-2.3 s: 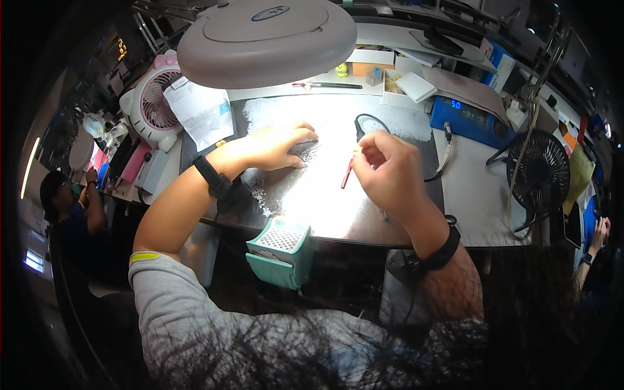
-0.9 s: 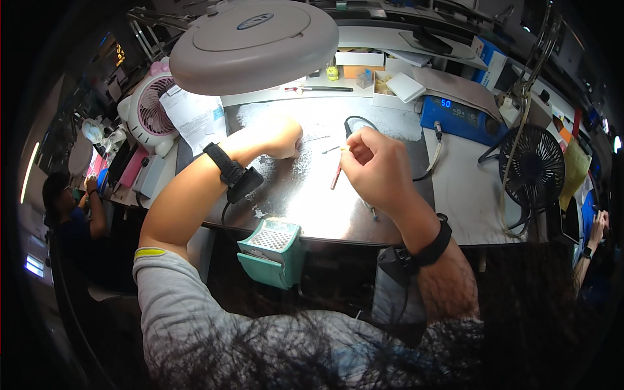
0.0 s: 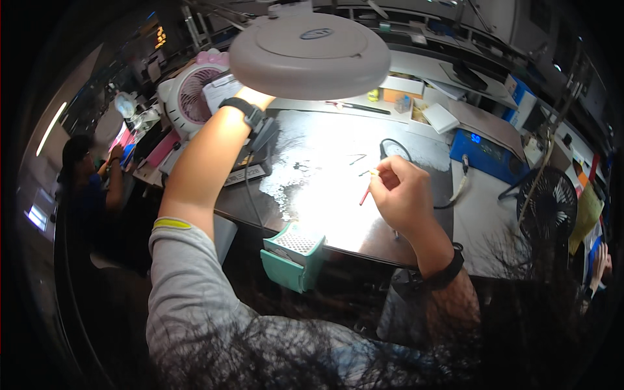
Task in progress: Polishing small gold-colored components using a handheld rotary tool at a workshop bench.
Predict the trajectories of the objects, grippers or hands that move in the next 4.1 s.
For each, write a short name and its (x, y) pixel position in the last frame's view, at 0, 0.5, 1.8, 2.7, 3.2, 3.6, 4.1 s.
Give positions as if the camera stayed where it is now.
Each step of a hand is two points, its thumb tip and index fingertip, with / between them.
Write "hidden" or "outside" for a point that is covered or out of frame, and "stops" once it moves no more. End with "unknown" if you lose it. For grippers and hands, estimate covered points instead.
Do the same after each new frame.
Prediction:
black plastic tray labeled 053 with paper slip: hidden hidden (322, 126) (309, 136) stops
tiny pale yellow tooth-shaped piece: (374, 173) (391, 172) (372, 175) (351, 207) (348, 213) (359, 205) (355, 207)
left hand: (304, 72)/(299, 66) (294, 73)/(290, 66) (326, 151)/(331, 140) (331, 210)/(335, 197) (332, 217)/(336, 203) (318, 182)/(321, 167) (314, 165)/(322, 153)
right hand: (374, 178)/(377, 175) (393, 174)/(395, 174) (375, 179)/(377, 176) (351, 212)/(354, 204) (350, 219)/(352, 210) (361, 207)/(362, 203) (357, 211)/(358, 206)

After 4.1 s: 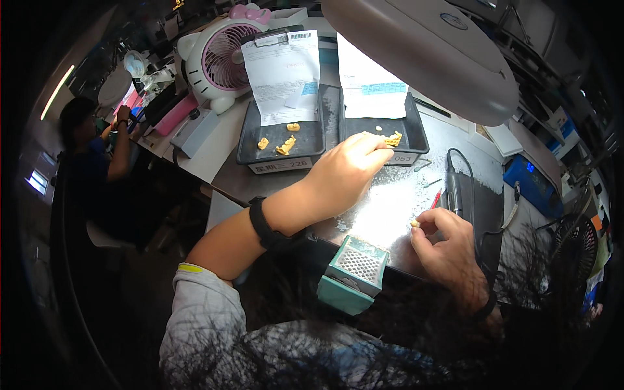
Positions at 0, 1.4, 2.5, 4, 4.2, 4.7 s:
bunch of yellow model pieces: (285, 146) (289, 142) (293, 147) (336, 146) (383, 200) (398, 210)
left hand: (374, 167)/(386, 154) (283, 149)/(286, 130) (286, 154)/(292, 150) (322, 151)/(339, 140) (350, 204)/(366, 196) (375, 206)/(386, 194)

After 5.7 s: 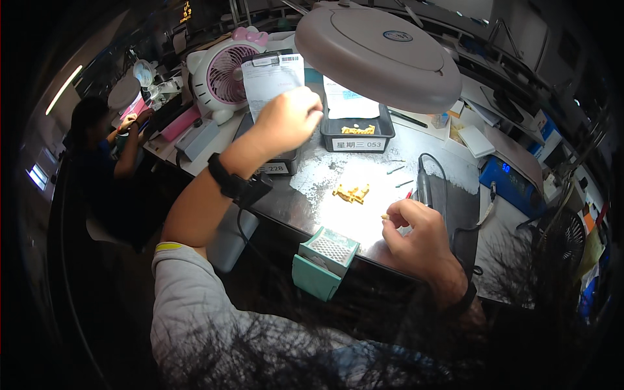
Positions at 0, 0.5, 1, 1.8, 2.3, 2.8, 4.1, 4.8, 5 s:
small yellow model block: (281, 138) (284, 137) (307, 156) (361, 204) (363, 208) (364, 211) (366, 219) stops
left hand: (319, 118)/(317, 111) (281, 145)/(279, 136) (285, 124)/(280, 120) (355, 207)/(356, 198) (355, 212)/(364, 201) (357, 215)/(362, 201) (360, 224)/(366, 207) stops
right hand: (389, 222)/(392, 219) (388, 221)/(391, 218) (386, 222)/(389, 219) (400, 218)/(401, 212) (394, 223)/(395, 219) (391, 220)/(392, 215) (372, 225)/(374, 217) stops

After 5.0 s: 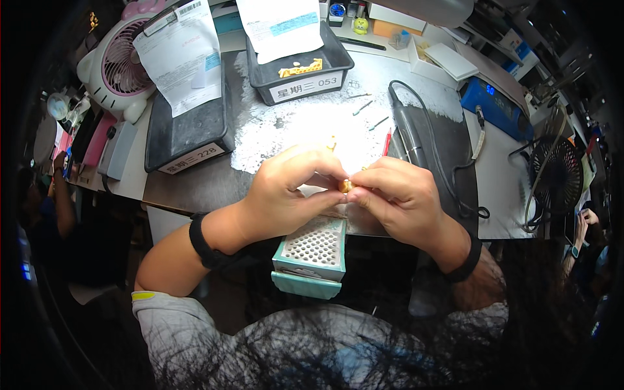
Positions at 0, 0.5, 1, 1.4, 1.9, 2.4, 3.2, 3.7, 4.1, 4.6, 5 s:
left hand: (342, 197)/(344, 175) (340, 200)/(350, 181) (338, 195)/(340, 176) (336, 193)/(338, 176) (333, 186)/(337, 180) (336, 187)/(342, 177) (332, 189)/(339, 176) (336, 192)/(348, 180) (337, 196)/(350, 185) (338, 198)/(354, 188) (336, 193)/(347, 181)
right hand: (353, 195)/(354, 185) (352, 198)/(346, 183) (348, 199)/(344, 180) (353, 193)/(352, 172) (355, 193)/(352, 176) (358, 188)/(355, 175) (354, 184)/(350, 174) (359, 178)/(349, 171) (358, 180)/(345, 176) (358, 181)/(345, 179) (353, 192)/(339, 176)

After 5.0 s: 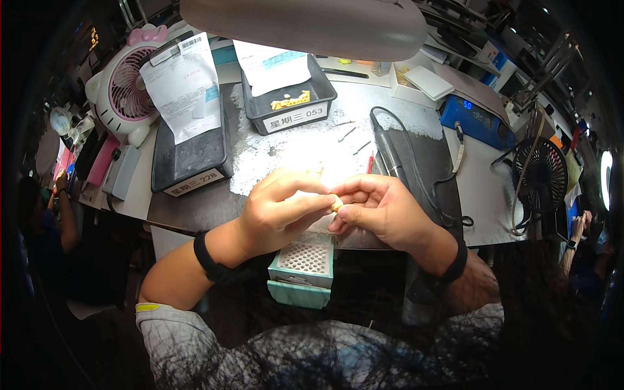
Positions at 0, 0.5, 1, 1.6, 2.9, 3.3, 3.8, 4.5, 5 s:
right hand: (338, 210)/(326, 197) (337, 212)/(324, 201) (334, 210)/(324, 196) (336, 210)/(325, 198) (339, 212)/(339, 186) (340, 213)/(338, 194) (341, 215)/(339, 199) (341, 213)/(340, 201) (340, 214)/(339, 184)

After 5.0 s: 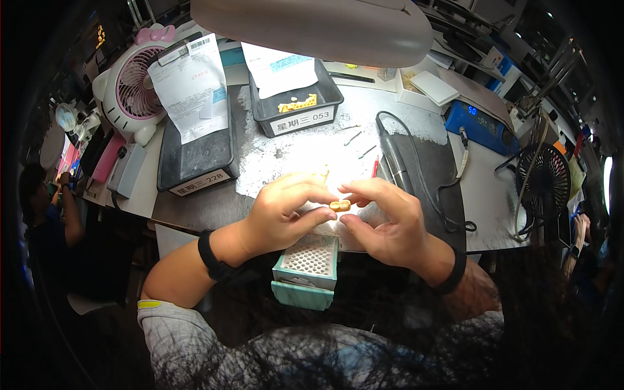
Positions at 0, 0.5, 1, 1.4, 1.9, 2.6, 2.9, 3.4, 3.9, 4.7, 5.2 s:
right hand: (345, 216)/(345, 187) (342, 214)/(339, 201) (344, 217)/(340, 204) (346, 216)/(344, 199) (344, 217)/(344, 198) (343, 220)/(345, 206) (344, 221)/(346, 207) (343, 219)/(345, 202) (342, 221)/(344, 208) (342, 223)/(345, 210) (340, 226)/(345, 213)

